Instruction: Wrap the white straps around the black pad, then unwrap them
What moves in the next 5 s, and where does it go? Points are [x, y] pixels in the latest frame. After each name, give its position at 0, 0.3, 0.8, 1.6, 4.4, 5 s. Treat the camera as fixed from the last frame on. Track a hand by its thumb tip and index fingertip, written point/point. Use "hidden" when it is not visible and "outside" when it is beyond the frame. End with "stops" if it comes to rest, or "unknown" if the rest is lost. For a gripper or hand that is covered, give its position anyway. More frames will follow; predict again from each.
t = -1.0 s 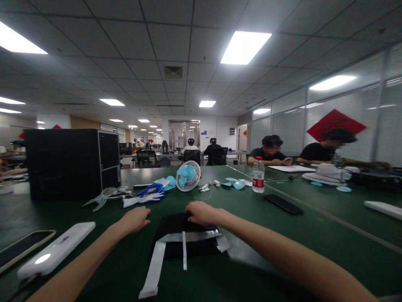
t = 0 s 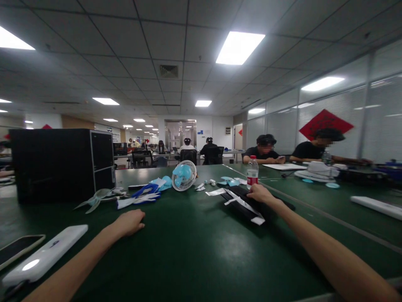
black pad: [246, 204] [250, 208] [253, 209] [253, 209] [251, 214] [196, 229]
white straps on a silvery strip: [236, 199] [239, 202] [240, 203] [241, 203] [223, 187] [223, 187]
left hand: [143, 225]/[143, 222] [142, 225]/[143, 223] [142, 225]/[143, 222] [142, 226]/[144, 222] [143, 226]/[144, 222] [154, 221]/[153, 214]

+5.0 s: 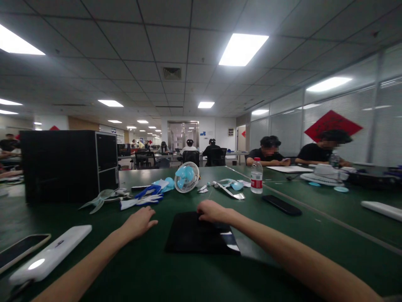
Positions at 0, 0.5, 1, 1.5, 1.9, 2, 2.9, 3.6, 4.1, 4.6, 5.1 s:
black pad: [200, 232] [188, 238] stops
white straps on a silvery strip: [227, 190] [227, 190] [225, 190] [226, 189] [226, 178] [226, 175] [182, 205] [186, 243] stops
left hand: [157, 223]/[156, 216] [169, 231]/[168, 217] [170, 233]/[169, 218] [170, 233]/[169, 218] [169, 233]/[169, 219] [170, 233]/[169, 219] [167, 201]/[164, 210] [172, 238]/[164, 246] [171, 241]/[162, 246] [170, 242]/[162, 246] [169, 245]/[186, 246]
right hand: [202, 220]/[200, 216] [206, 202]/[207, 199] [227, 201]/[232, 202] [229, 199]/[234, 199] [228, 183]/[233, 184] [227, 182]/[232, 182] [209, 207]/[207, 209] [215, 237]/[213, 238] [214, 235]/[211, 236] [214, 236]/[211, 236] [200, 244]/[194, 244]

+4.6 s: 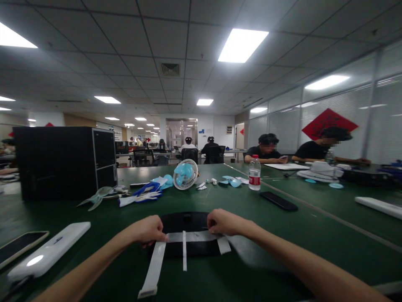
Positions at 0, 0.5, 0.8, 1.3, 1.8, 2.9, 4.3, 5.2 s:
black pad: [188, 234] [188, 234] [188, 234] [188, 234] [188, 234] [188, 234] [247, 205] [254, 209]
white straps on a silvery strip: [185, 237] [184, 237] [181, 238] [181, 237] [181, 239] [184, 236] [235, 198] [240, 202]
left hand: [169, 237]/[161, 241] [168, 240]/[184, 241] [169, 240]/[185, 240] [168, 240]/[182, 242] [168, 240]/[172, 241] [166, 239]/[167, 239] [152, 225]/[151, 224] [152, 226]/[151, 225]
right hand: [212, 231]/[209, 231] [199, 239]/[193, 239] [188, 255]/[180, 247] [188, 268]/[183, 262] [187, 257]/[180, 246] [200, 228]/[192, 218] [246, 195]/[249, 196] [249, 205]/[258, 208]

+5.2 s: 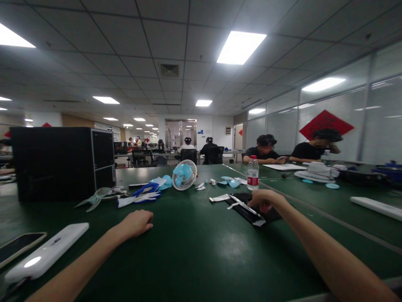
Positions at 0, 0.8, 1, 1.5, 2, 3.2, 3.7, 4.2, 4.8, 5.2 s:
black pad: [252, 209] [252, 209] [252, 209] [252, 209] [252, 209] [252, 209] [246, 219] [197, 236] [189, 243] [185, 239]
white straps on a silvery strip: [239, 202] [239, 202] [240, 202] [237, 195] [228, 172] [224, 190] [224, 190] [224, 190] [224, 190] [219, 189]
left hand: [151, 226]/[150, 225] [151, 227]/[151, 226] [151, 227]/[151, 225] [151, 227]/[151, 226] [151, 227]/[151, 225] [152, 227]/[152, 225] [152, 228]/[152, 225] [170, 226]/[169, 216] [178, 238]/[177, 217] [172, 235]/[173, 216]
right hand: [247, 205]/[256, 208] [252, 214]/[256, 214] [253, 217]/[255, 214] [251, 201]/[252, 201] [235, 179]/[234, 180] [252, 200]/[249, 194] [248, 210]/[246, 207] [199, 222]/[195, 216] [193, 226]/[188, 219] [229, 197]/[227, 196]

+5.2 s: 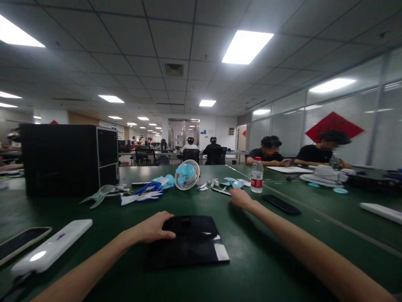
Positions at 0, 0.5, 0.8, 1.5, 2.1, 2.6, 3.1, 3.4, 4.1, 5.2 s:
white straps on a silvery strip: [222, 190] [224, 191] [227, 186] [205, 180] [186, 199] [188, 240] [187, 243] stops
left hand: [174, 236]/[175, 216] [173, 234]/[175, 215] [174, 234]/[175, 215] [169, 204]/[167, 194] [168, 195]/[167, 200] [167, 242]/[158, 245] [164, 245]/[159, 248] [165, 246]/[164, 241] [166, 244]/[184, 246] [176, 245]/[182, 246]
right hand: [233, 198]/[230, 197] [239, 194]/[237, 197] [240, 190]/[238, 192] [230, 185]/[228, 187] [215, 202]/[213, 204] [221, 235]/[220, 235] [219, 238]/[217, 238] [219, 239]/[216, 238] [201, 251]/[185, 252] [193, 264]/[181, 253]

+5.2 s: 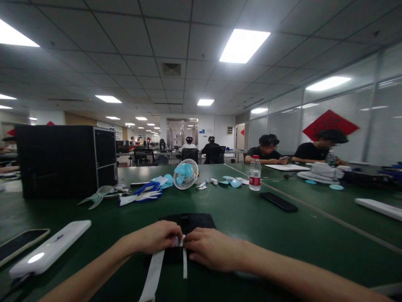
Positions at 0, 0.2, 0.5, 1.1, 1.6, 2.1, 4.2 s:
black pad: [186, 237] [186, 237] [186, 237] [186, 237] [186, 237] [188, 236] [262, 211]
white straps on a silvery strip: [183, 242] [184, 242] [185, 242] [185, 241] [185, 241] [187, 239] [248, 207]
left hand: [175, 243]/[181, 244] [175, 244]/[177, 246] [171, 244]/[173, 245] [165, 244]/[167, 245] [157, 218]/[157, 219] [148, 223]/[148, 220] [149, 224]/[149, 221]
right hand: [192, 261]/[180, 251] [194, 256]/[186, 249] [199, 253]/[194, 250] [212, 242]/[217, 244] [197, 226]/[191, 218] [192, 218]/[190, 215] [269, 222]/[274, 220]

